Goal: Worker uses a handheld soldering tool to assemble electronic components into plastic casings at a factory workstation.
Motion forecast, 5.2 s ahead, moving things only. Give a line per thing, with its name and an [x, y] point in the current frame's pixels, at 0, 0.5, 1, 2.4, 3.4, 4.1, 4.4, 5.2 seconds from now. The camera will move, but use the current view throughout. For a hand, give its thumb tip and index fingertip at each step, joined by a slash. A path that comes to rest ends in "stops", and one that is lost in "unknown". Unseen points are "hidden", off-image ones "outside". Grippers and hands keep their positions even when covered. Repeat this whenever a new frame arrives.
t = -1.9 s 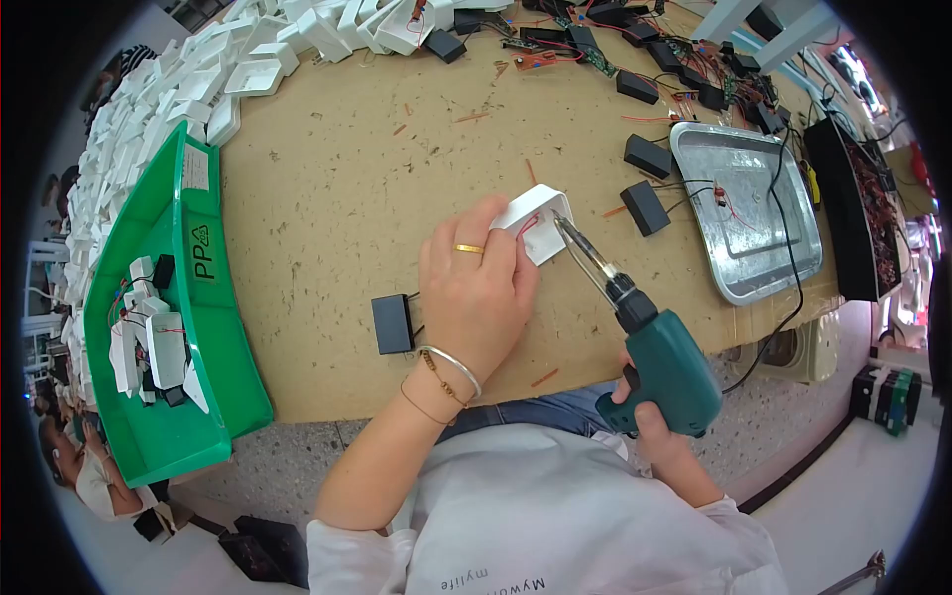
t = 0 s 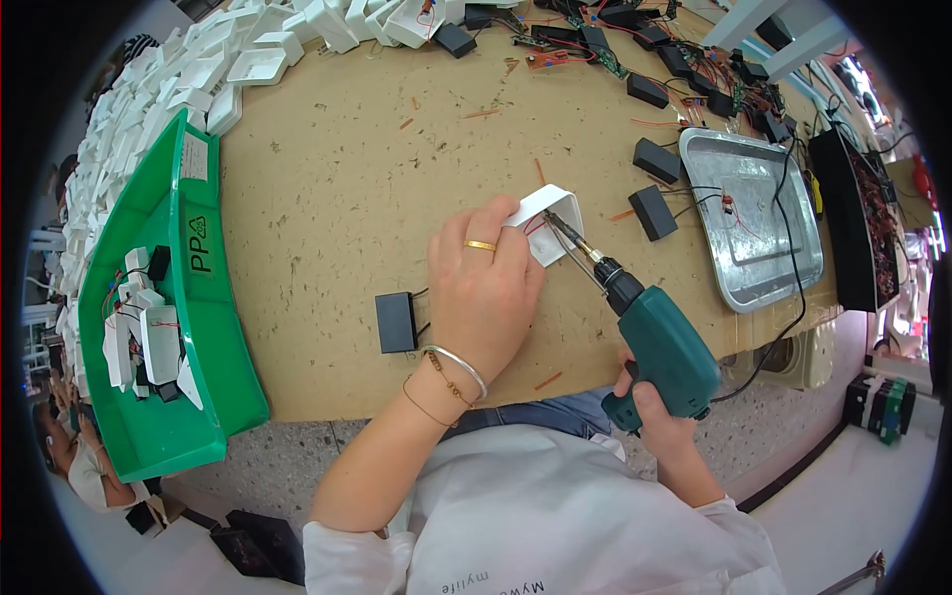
green soldering gun: [660, 342] [680, 369] [692, 365] [662, 363] [714, 315] [706, 300] [717, 287] [716, 301]
white plastic casing: [259, 67] [259, 67] [259, 67] [255, 83] [487, 197] stops
black module with wired circuit board: [552, 39] [552, 39] [552, 39] [552, 39] [556, 39] [270, 218] [279, 197] [335, 191]
left hand: [517, 247]/[514, 249] [519, 248]/[515, 253] [525, 259]/[520, 230] [258, 85]/[238, 94] [548, 63]/[553, 54] [328, 198]/[331, 185] [326, 224]/[256, 199] [404, 202]/[395, 205]
right hand: [634, 390]/[630, 348] [655, 412]/[639, 355] [669, 410]/[650, 351] [638, 395]/[628, 369] [724, 357]/[669, 323] [714, 342]/[664, 313] [725, 333]/[678, 302] [721, 346]/[670, 304]

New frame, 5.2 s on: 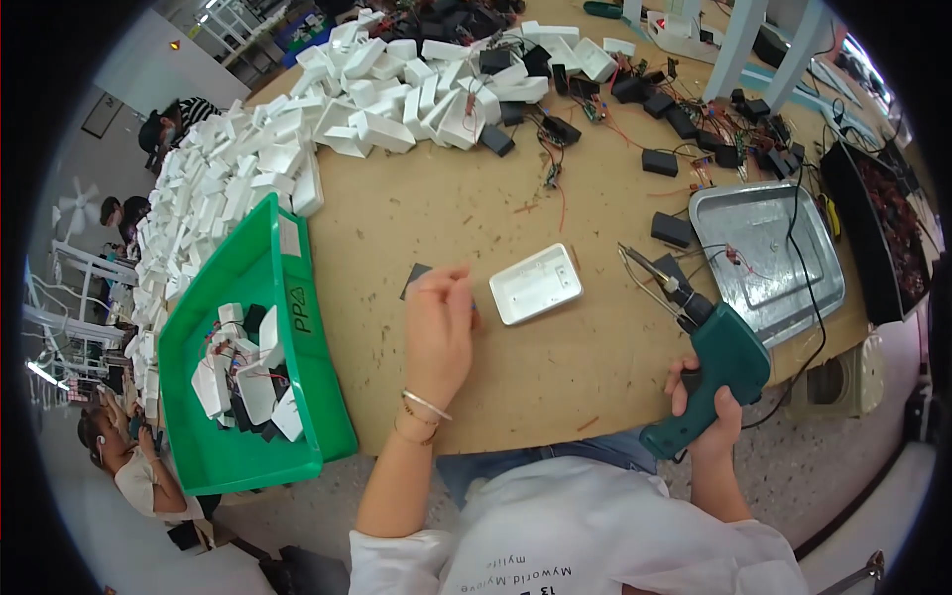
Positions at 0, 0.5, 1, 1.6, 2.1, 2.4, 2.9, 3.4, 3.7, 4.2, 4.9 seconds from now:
green soldering gun: [724, 350] [732, 395] [697, 420] [687, 389] [688, 382] [686, 382] [689, 382] [677, 399] [727, 413] [726, 390] [688, 414]
white plastic casing: [535, 284] [569, 315] [569, 305] [566, 296] [571, 287] [572, 289] [574, 288] [551, 312] [550, 317] [550, 317] [561, 310]
black module with wired circuit board: [416, 281] [451, 301] [455, 303] [454, 303] [457, 302] [455, 303] [455, 303] [445, 299] [461, 309] [471, 353] [477, 359]
left hand: [471, 291]/[464, 292] [561, 341]/[556, 336] [563, 330]/[560, 321] [564, 316]/[558, 314] [574, 307]/[566, 301] [570, 304]/[561, 300] [574, 304]/[564, 302] [541, 326]/[534, 320] [506, 341]/[495, 334] [509, 377]/[507, 368] [566, 328]/[559, 328]
right hand: [728, 388]/[688, 357] [732, 438]/[694, 399] [684, 464]/[673, 411] [667, 431]/[662, 386] [669, 423]/[662, 381] [667, 424]/[661, 381] [668, 422]/[663, 379] [657, 437]/[659, 397] [706, 456]/[682, 404] [716, 434]/[687, 386] [665, 457]/[658, 410]

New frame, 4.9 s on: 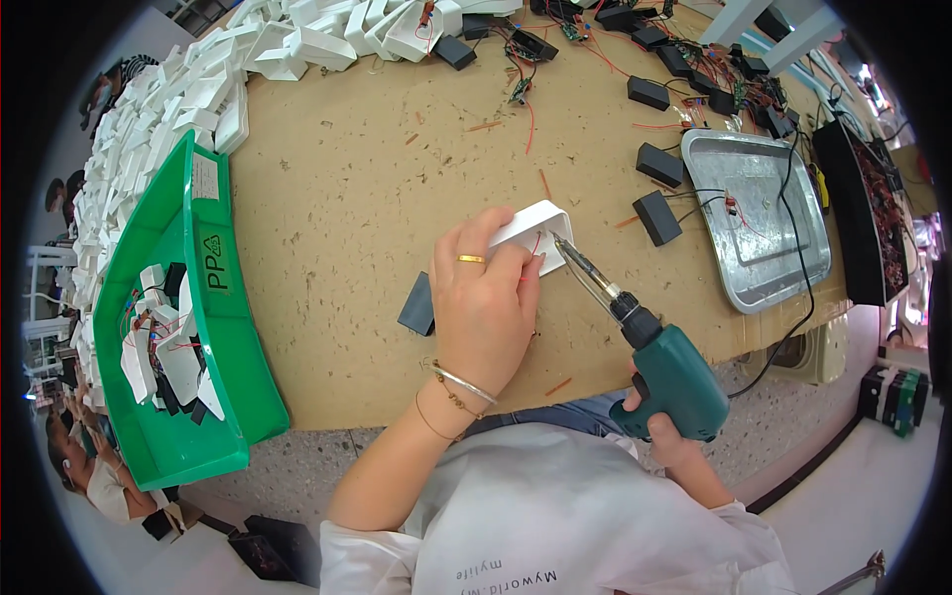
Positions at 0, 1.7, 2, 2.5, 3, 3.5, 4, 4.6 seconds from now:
green soldering gun: [674, 373] [664, 354] [667, 351] [667, 351] [680, 369] [683, 372] stops
left hand: [532, 264]/[523, 263] [530, 259]/[524, 261] [525, 262]/[522, 259] [526, 261]/[523, 258] [531, 260]/[525, 261] [526, 298]/[511, 280] [526, 271]/[524, 261] [532, 262]/[520, 260]
right hand: [651, 425]/[636, 365] [637, 398]/[636, 370] [645, 399]/[636, 360] [643, 398]/[638, 357] [656, 417]/[644, 359] [660, 420]/[643, 361] stops

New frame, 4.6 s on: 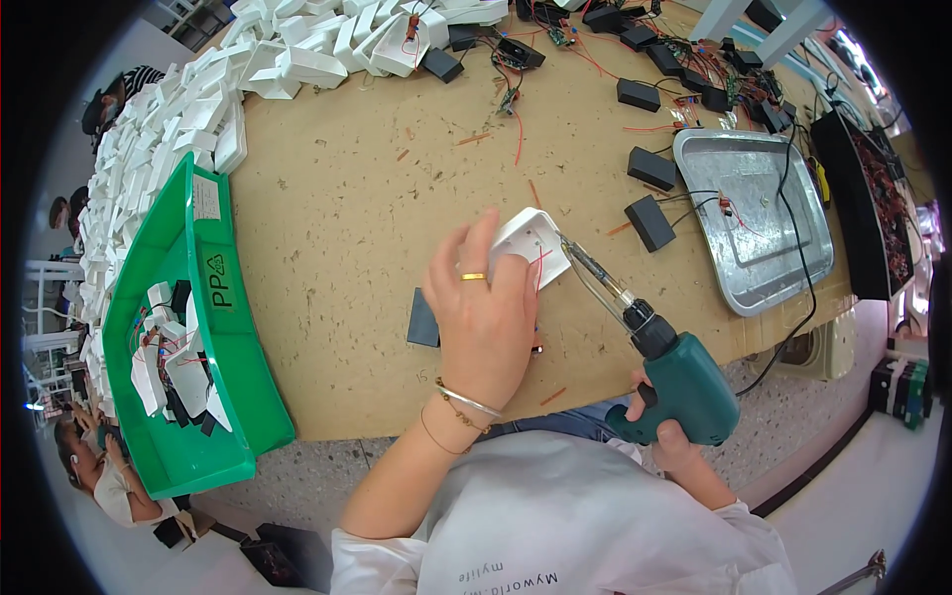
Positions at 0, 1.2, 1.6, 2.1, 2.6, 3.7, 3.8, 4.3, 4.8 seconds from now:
green soldering gun: [686, 382] [669, 362] [666, 358] [665, 353] [665, 354] [701, 371] [700, 368] [703, 352] [680, 362]
white plastic casing: [527, 251] [537, 242] [539, 242] [538, 242] hidden [527, 254] [527, 255] [293, 198] [153, 297]
black module with wired circuit board: [424, 318] [424, 318] [424, 318] [424, 318] [424, 318] [424, 318] [424, 318] [423, 316] [181, 302]
right hand: [662, 431]/[637, 371] [641, 413]/[634, 360] [637, 402]/[636, 369] [639, 398]/[631, 358] [640, 402]/[634, 356] [681, 419]/[654, 361] [679, 416]/[651, 361] [686, 397]/[667, 342] [657, 402]/[638, 352]

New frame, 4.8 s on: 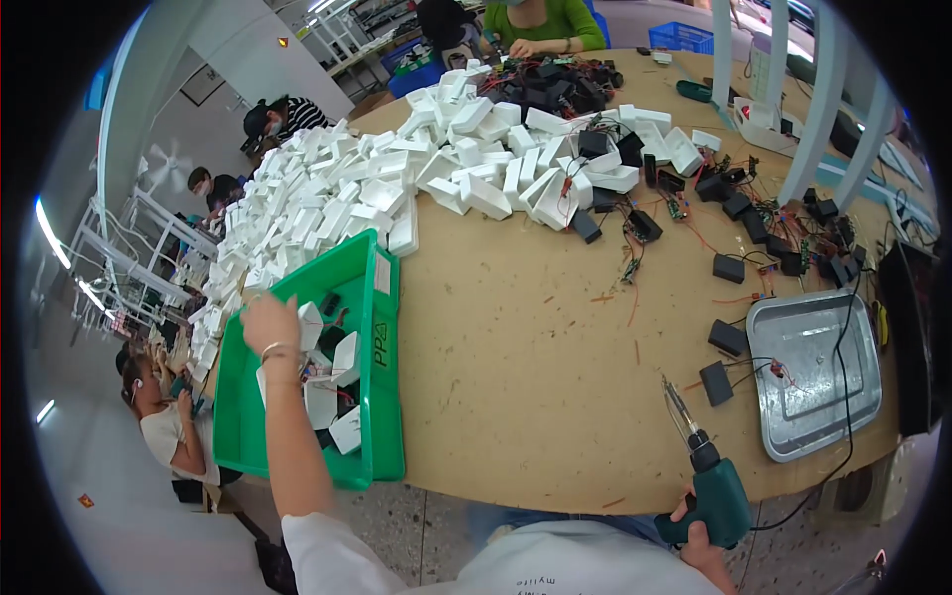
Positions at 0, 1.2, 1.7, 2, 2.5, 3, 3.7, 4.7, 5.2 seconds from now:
green soldering gun: [718, 495] [706, 508] [708, 502] [715, 493] [709, 492] [707, 497] [720, 494] [709, 445] [731, 482]
white plastic casing: [486, 198] [486, 198] [486, 198] [486, 198] [486, 198] [565, 343] [607, 353] [612, 352] [621, 380]
black module with wired circuit board: [567, 186] [565, 188] [518, 220] [494, 350] [493, 363] [506, 376] [515, 380] [515, 379] [525, 387]
left hand: [302, 295]/[278, 296] [553, 217]/[560, 205] [456, 104]/[477, 102] [481, 228]/[500, 239] [505, 294]/[518, 298] [576, 387]/[575, 379] [602, 368]/[592, 368] [600, 376]/[592, 373] [605, 405]/[601, 399]
right hand: [691, 523]/[689, 485] [676, 528]/[678, 511] [679, 527]/[680, 503] [686, 521]/[686, 487] [682, 520]/[681, 488] [676, 519]/[688, 487] [689, 525]/[692, 482] [697, 482]/[684, 451] [711, 523]/[709, 479]

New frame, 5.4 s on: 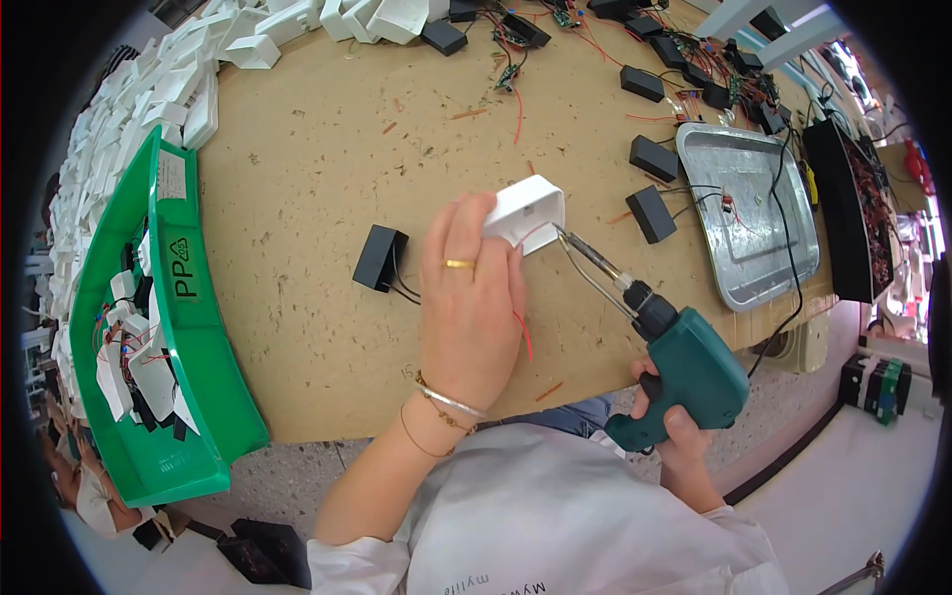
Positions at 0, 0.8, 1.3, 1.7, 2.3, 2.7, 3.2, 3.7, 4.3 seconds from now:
green soldering gun: [692, 363] [671, 344] [669, 343] [669, 346] [673, 346] [669, 347] [669, 349] stops
right hand: [673, 411]/[651, 354] [652, 394]/[635, 341] [646, 390]/[630, 342] [645, 394]/[631, 343] [648, 394]/[633, 346] stops

